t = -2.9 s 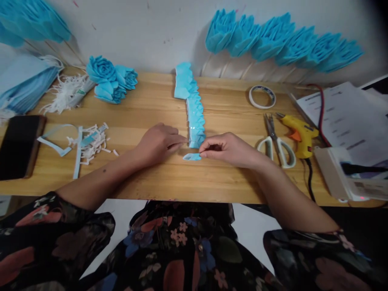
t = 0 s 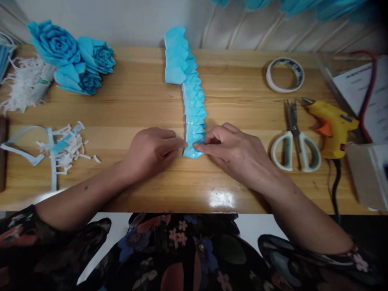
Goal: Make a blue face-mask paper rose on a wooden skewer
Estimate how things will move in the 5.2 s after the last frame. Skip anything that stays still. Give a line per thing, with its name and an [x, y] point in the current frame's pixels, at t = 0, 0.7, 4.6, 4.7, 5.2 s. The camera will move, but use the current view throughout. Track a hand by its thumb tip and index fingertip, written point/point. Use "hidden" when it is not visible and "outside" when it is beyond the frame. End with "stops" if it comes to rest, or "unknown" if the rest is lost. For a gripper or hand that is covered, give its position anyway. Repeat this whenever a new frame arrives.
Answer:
right hand: [206, 148]/[194, 149] [205, 146]/[194, 150] [209, 140]/[197, 148] stops

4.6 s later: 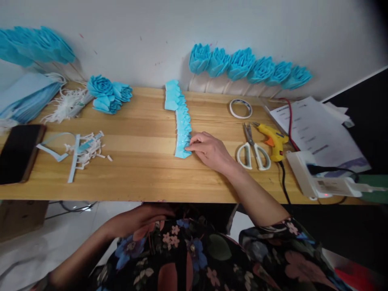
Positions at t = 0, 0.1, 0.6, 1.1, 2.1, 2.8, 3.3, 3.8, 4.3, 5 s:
white tape roll with blue-printed core: [241, 108] [241, 108] [241, 108] [241, 108] [241, 108] [239, 107] [216, 119] [209, 120] [210, 128] [210, 120]
right hand: [194, 146]/[186, 152] [195, 145]/[186, 151] [194, 145]/[184, 151] [195, 147]/[186, 152] [202, 139]/[191, 146] [242, 116]/[239, 116] [234, 118]/[227, 121] [235, 108]/[218, 113] [224, 125]/[212, 122] [231, 115]/[216, 121]

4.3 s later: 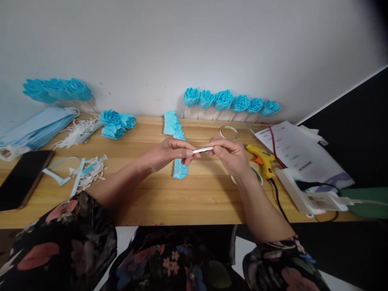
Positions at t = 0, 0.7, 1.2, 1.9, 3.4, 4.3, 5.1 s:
white tape roll with blue-printed core: [202, 151] [201, 144] [200, 148] [200, 148] [193, 133] [193, 134] [197, 136]
white-handled scissors: [250, 173] [250, 173] [250, 173] [250, 173] [243, 167] [208, 172] [205, 169]
left hand: [196, 155]/[197, 159] [192, 142]/[192, 150] [194, 149]/[196, 153] [195, 141]/[195, 154] [184, 124]/[185, 143] [181, 128]/[187, 144] [185, 133]/[177, 151]
right hand: [213, 149]/[203, 146] [217, 141]/[207, 145] [208, 146]/[201, 149] [209, 145]/[199, 148] [240, 172]/[245, 162] [209, 178]/[191, 171] [206, 172]/[186, 168]

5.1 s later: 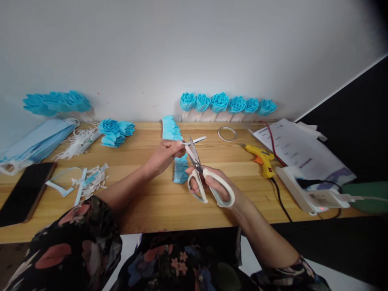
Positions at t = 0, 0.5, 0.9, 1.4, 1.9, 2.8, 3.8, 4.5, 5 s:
white tape roll with blue-printed core: [194, 141] [190, 141] [197, 154] [194, 159] [203, 141] stops
thin, nearly empty tape roll: [227, 134] [227, 134] [227, 134] [227, 134] [227, 134] [209, 150] [196, 143] [195, 143] [202, 154]
white-handled scissors: [203, 175] [239, 174] [248, 184] [248, 184] [248, 184] [248, 184] [244, 177] [222, 183] [216, 178]
left hand: [182, 139]/[176, 156] [166, 122]/[186, 149] [180, 137]/[193, 164] [190, 148]/[196, 169] [183, 140]/[194, 140] [201, 156]/[209, 146] [188, 140]/[182, 150] [182, 138]/[193, 155] [194, 160]/[195, 168]
right hand: [205, 178]/[186, 173] [237, 180]/[233, 167] [233, 165]/[221, 156] [199, 164]/[200, 167] [202, 148]/[202, 147] [216, 155]/[214, 158] [245, 181]/[243, 171] [231, 189]/[208, 179] [222, 180]/[201, 173]

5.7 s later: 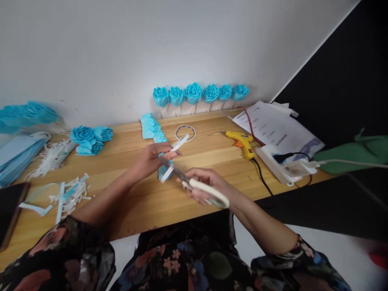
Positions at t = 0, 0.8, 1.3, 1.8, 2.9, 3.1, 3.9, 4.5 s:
thin, nearly empty tape roll: [178, 147] [201, 159] [197, 146] stops
white-handled scissors: [194, 186] [218, 164] [220, 158] [225, 158] stops
short white piece of tape: hidden [204, 148] [184, 159] [175, 167] [165, 180] stops
left hand: [179, 155]/[179, 161] [200, 150]/[197, 157] [182, 162]/[175, 165] [171, 169]/[168, 172] [154, 172]/[155, 175] [159, 180]/[157, 183] [158, 176]/[155, 182] [158, 176]/[155, 182]
right hand: [190, 191]/[180, 180] [217, 165]/[210, 160] [224, 163]/[221, 158] [182, 166]/[183, 165] [172, 179]/[173, 184] [171, 178]/[173, 183] [173, 177]/[174, 180] [172, 176]/[174, 180]

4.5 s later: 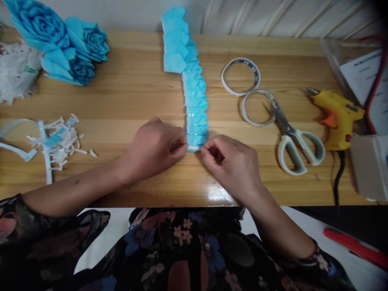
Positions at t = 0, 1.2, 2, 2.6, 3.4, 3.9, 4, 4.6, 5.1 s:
small blue mask petal: [196, 144] [196, 144] [196, 144] [196, 144] [196, 144] [209, 147] [208, 148] [206, 159] [206, 159]
strip of blue mask petals: [192, 82] [192, 82] [192, 82] [192, 82] [192, 82] [196, 88] [195, 88] [199, 99] [199, 99]
short white piece of tape: [193, 148] [194, 148] [191, 147] [196, 150] [198, 150] [209, 148] [208, 149] [204, 160] [204, 160]
left hand: [183, 143]/[176, 151] [179, 155]/[186, 151] [179, 153]/[180, 154] [182, 155]/[190, 152] [181, 153]/[185, 154] [179, 150]/[186, 153] [178, 150]/[186, 153] [178, 145]/[183, 147] [159, 85]/[163, 84]
right hand: [204, 148]/[205, 154] [203, 148]/[205, 145] [208, 153]/[195, 150] [212, 154]/[199, 153] [220, 154]/[205, 154] [223, 153]/[215, 149] [221, 155]/[215, 151] [222, 163]/[218, 155] [226, 160]/[219, 156]

